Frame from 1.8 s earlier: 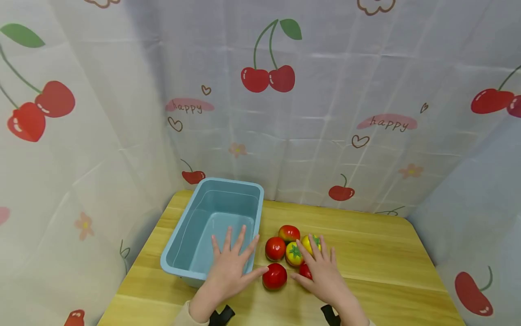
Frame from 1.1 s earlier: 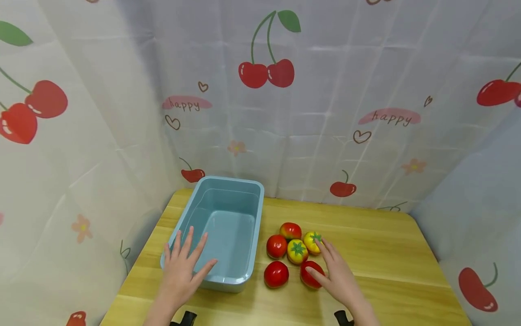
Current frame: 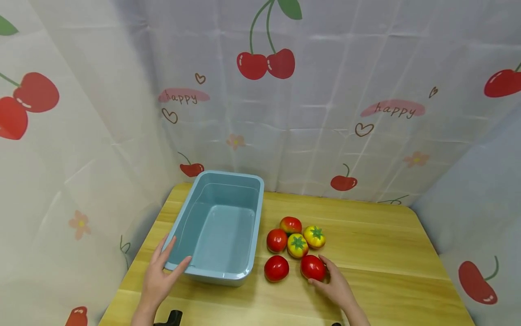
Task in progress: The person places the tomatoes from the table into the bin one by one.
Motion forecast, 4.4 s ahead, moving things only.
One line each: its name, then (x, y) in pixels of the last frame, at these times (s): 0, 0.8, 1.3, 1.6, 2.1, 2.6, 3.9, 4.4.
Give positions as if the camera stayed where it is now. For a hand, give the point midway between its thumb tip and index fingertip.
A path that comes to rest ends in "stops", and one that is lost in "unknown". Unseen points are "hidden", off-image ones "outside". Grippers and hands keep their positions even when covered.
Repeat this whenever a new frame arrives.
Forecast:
red and yellow toy tomato: (313, 267) (315, 254) (313, 237) (308, 228) (286, 217) (263, 214) (214, 266) (214, 266)
right hand: (316, 267) (318, 254) (316, 238) (311, 229) (289, 217) (267, 214) (254, 221) (277, 220)

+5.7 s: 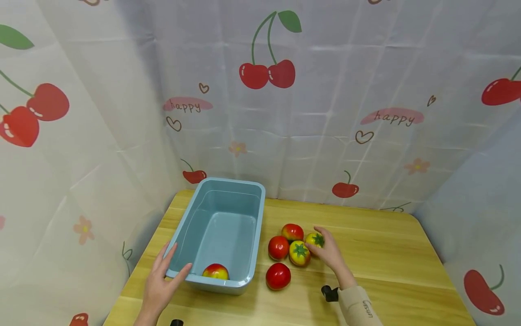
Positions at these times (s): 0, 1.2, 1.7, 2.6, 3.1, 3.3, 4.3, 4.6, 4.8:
red and yellow toy tomato: (315, 243) (316, 244) (316, 237) (307, 223) (301, 217) (299, 217) (277, 215) (270, 216) (265, 218)
right hand: (313, 235) (318, 241) (319, 236) (310, 222) (303, 215) (300, 214) (278, 211) (271, 212) (266, 214)

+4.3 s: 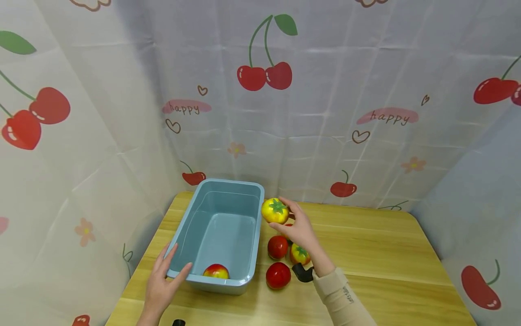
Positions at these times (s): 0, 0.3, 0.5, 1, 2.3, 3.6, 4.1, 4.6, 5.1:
red and yellow toy tomato: (275, 212) (269, 213) (264, 215) (253, 221) (237, 243) stops
right hand: (277, 210) (270, 211) (265, 213) (256, 218) (247, 230) (284, 229) (296, 234) (301, 240) (301, 248)

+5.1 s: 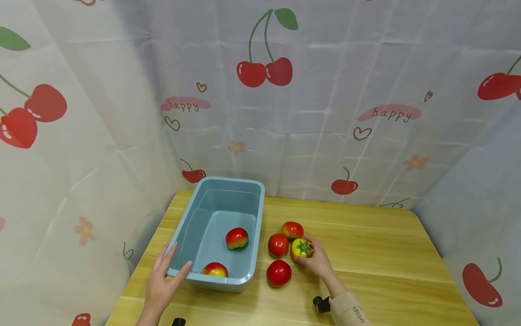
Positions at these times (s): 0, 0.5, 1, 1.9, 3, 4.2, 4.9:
red and yellow toy tomato: (302, 249) (302, 248) (301, 240) (295, 228) (277, 220) (256, 221) (246, 226)
right hand: (302, 246) (302, 246) (300, 238) (294, 226) (277, 219) (254, 220) (245, 225)

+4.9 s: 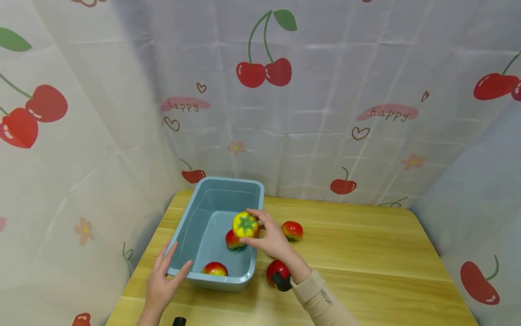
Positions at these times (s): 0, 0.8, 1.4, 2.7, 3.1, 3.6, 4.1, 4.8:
red and yellow toy tomato: (246, 225) (234, 266) stops
red and yellow toy tomato: (277, 273) (277, 273) (277, 273) (277, 273) (277, 273) (279, 273) (281, 274) (283, 260)
right hand: (245, 224) (247, 225) (261, 229) (275, 249) (279, 256) (280, 263) (280, 266) (283, 251)

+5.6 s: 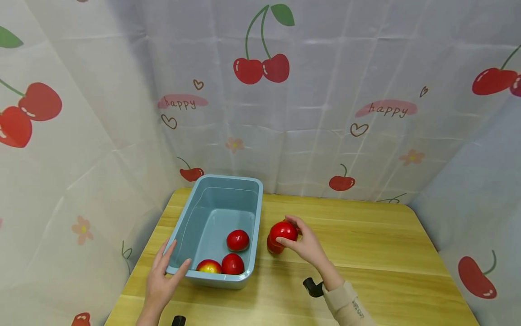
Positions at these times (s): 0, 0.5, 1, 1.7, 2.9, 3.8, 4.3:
red and yellow toy tomato: (284, 234) (280, 226) (274, 220) (262, 217) (241, 226) (239, 248) (239, 248)
right hand: (283, 227) (280, 219) (276, 214) (262, 212) (239, 220) (234, 226) (243, 222)

